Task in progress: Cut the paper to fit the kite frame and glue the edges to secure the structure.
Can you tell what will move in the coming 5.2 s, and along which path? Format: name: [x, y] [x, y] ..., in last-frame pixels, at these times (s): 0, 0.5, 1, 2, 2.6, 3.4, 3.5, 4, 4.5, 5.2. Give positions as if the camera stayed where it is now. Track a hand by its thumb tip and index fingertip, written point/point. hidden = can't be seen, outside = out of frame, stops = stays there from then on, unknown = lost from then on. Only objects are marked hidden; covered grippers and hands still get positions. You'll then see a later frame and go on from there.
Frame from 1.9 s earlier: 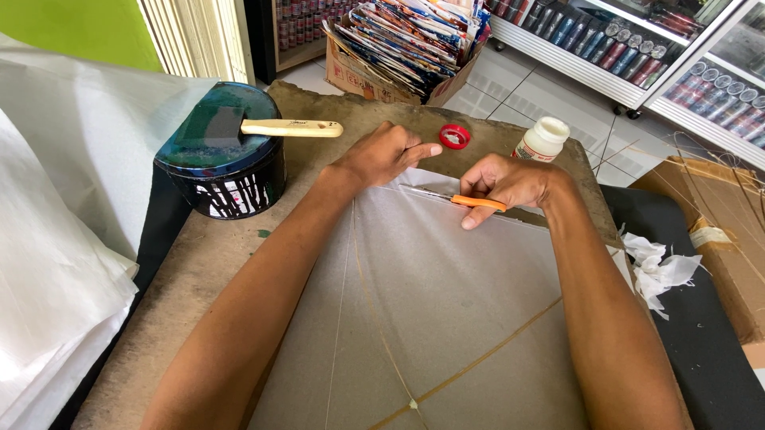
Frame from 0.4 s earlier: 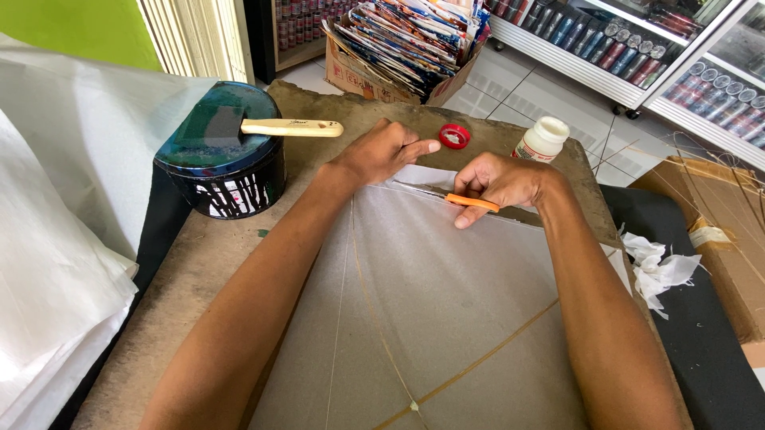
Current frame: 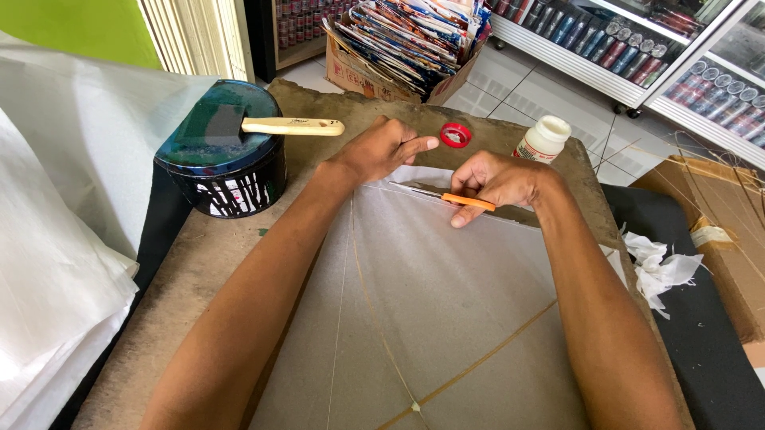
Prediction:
orange-handled scissors: [449, 197] [452, 201] [470, 203] [500, 171] [472, 197] [469, 187] [476, 195] [477, 201] [472, 201] [460, 202]
paper kite with bamboo frame: [436, 322] [439, 324] [441, 322] [467, 328] [458, 310] [455, 307] [456, 310] [455, 317] [464, 308] [464, 315]
strip of white paper: [430, 177] [430, 177] [430, 177] [477, 184] [455, 172] [464, 158] [468, 164] [469, 166] [479, 149] [468, 150]
left hand: [437, 142]/[409, 166] [426, 145]/[393, 171] [424, 150]/[393, 174] [386, 199]/[402, 184] [387, 171]/[378, 154] [392, 176]/[398, 159] [396, 180]/[399, 160] [400, 184]/[398, 162] [403, 186]/[406, 158] [401, 193]/[406, 161]
right hand: [450, 232]/[444, 211] [459, 237]/[451, 214] [481, 238]/[471, 217] [491, 212]/[487, 191] [488, 230]/[473, 210] [482, 214]/[464, 197] [489, 222]/[473, 212] [488, 222]/[473, 211] [483, 224]/[467, 215] [474, 222]/[454, 213]

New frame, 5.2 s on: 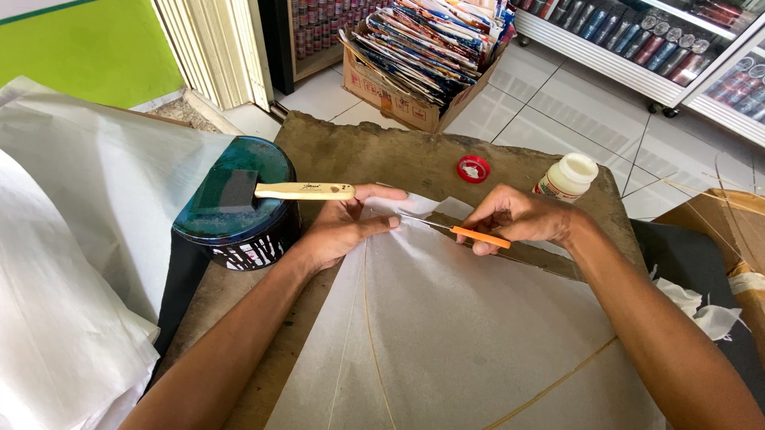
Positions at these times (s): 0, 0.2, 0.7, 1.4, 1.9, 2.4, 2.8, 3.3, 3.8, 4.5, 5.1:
orange-handled scissors: [460, 231] [460, 231] [456, 230] [448, 229] [443, 227] [438, 226] stops
strip of white paper: [452, 207] [452, 207] [449, 204] [446, 205] [446, 204] [439, 205] stops
left hand: [398, 224]/[403, 189] [399, 225]/[404, 191] [400, 229]/[405, 194] [400, 231]/[407, 196] [402, 230]/[409, 194] [405, 235]/[413, 196] [407, 237]/[416, 199] [407, 241]/[415, 203] stops
right hand: [474, 254]/[455, 241] [474, 256]/[455, 243] [468, 253]/[452, 244] [458, 252]/[447, 244] [453, 252]/[442, 242] [448, 248]/[437, 240] [445, 249]/[434, 239] [445, 250]/[434, 240] [446, 248]/[433, 238] [446, 248]/[432, 235] [449, 247]/[431, 231]

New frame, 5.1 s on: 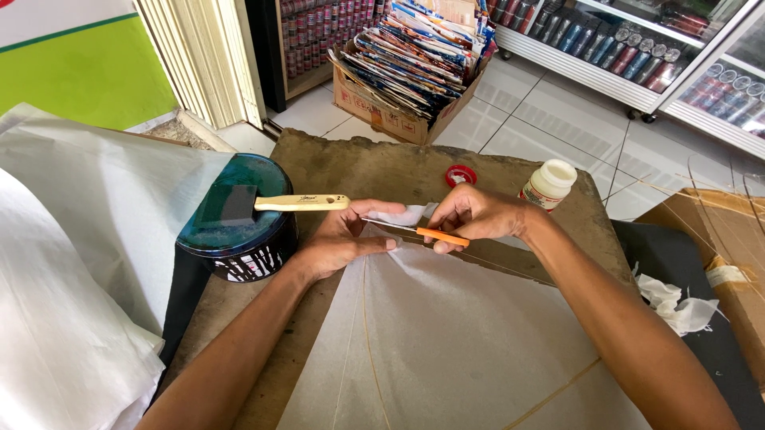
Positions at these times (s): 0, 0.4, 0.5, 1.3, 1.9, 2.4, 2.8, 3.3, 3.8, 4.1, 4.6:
orange-handled scissors: [422, 231] [421, 230] [422, 230] [440, 234] [482, 241] [467, 236] [476, 233] [471, 246] [467, 249] stops
strip of white paper: [418, 214] [418, 213] [418, 213] [425, 212] [455, 213] [455, 214] [459, 214] [486, 224] [481, 225] stops
left hand: [399, 252]/[406, 211] [397, 253]/[404, 210] [398, 253]/[405, 209] [392, 248]/[399, 206] [402, 241]/[409, 202] [396, 237]/[404, 207] [388, 234]/[403, 207] [375, 225]/[404, 206] [375, 222]/[396, 199] [375, 217]/[395, 192] [374, 208]/[387, 194]
right hand: [435, 253]/[418, 238] [434, 254]/[420, 241] [434, 253]/[420, 240] [456, 254]/[430, 229] [482, 266]/[479, 228] [468, 264]/[467, 227] [473, 258]/[474, 220] [468, 274]/[472, 239] [466, 276]/[469, 243] stops

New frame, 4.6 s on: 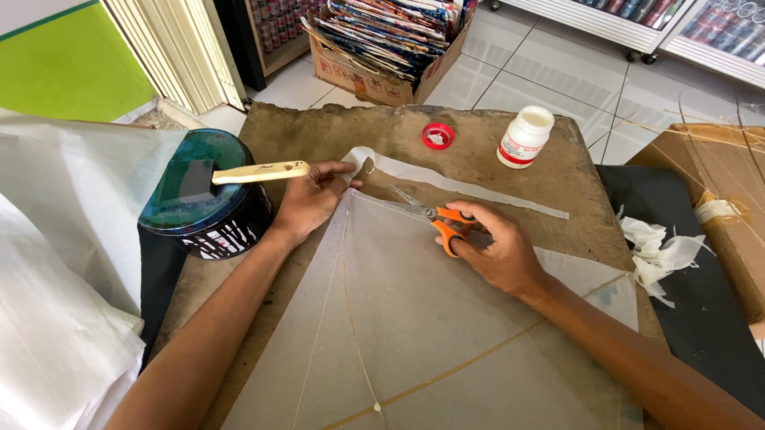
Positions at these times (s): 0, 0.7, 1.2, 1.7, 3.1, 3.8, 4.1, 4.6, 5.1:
orange-handled scissors: [439, 220] [454, 203] [485, 173] [539, 215] [761, 165] outside [735, 178] [742, 177] outside
paper kite with bamboo frame: [430, 332] [430, 334] [436, 332] [431, 354] stops
strip of white paper: [454, 186] [450, 183] [442, 184] [454, 184] [763, 164] [693, 226] [674, 224] [694, 257] [690, 256]
left hand: [346, 182]/[359, 165] [358, 199]/[357, 160] [357, 203]/[356, 160] [352, 175]/[365, 158] [575, 118]/[592, 132] [601, 213]/[629, 212] [565, 219]/[581, 209] [692, 277]/[670, 242] [647, 257]/[620, 218]
right hand: [440, 244]/[440, 209] [457, 228]/[464, 194] [474, 201]/[490, 170] [540, 242]/[552, 207] [713, 183]/[763, 171] [717, 186]/[748, 171] [695, 190]/[716, 185] [697, 186]/[718, 187] [737, 200]/outside

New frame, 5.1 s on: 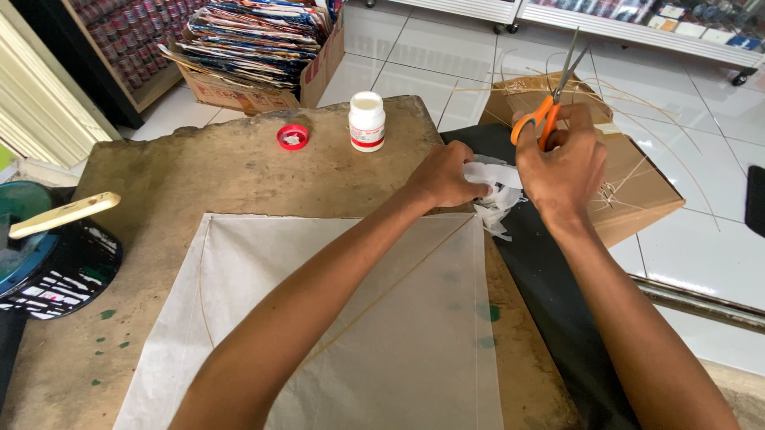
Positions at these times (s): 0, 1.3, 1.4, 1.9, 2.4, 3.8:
orange-handled scissors: [551, 103] [291, 179] [304, 178] [378, 153] [366, 178] [395, 160]
paper kite with bamboo frame: [325, 342] [338, 338] [339, 335] [332, 329] [342, 317] [345, 317]
strip of white paper: [496, 177] [463, 181] stops
left hand: [490, 189]/[469, 163] [230, 243]/[228, 249] [236, 239]/[235, 243] [272, 217]/[277, 221] [304, 196]/[310, 196] [307, 190]/[317, 192]
right hand: [526, 123]/[548, 118] [298, 209]/[293, 184] [306, 207]/[307, 181] [369, 183]/[378, 155] [365, 208]/[366, 182] [387, 192]/[394, 163]

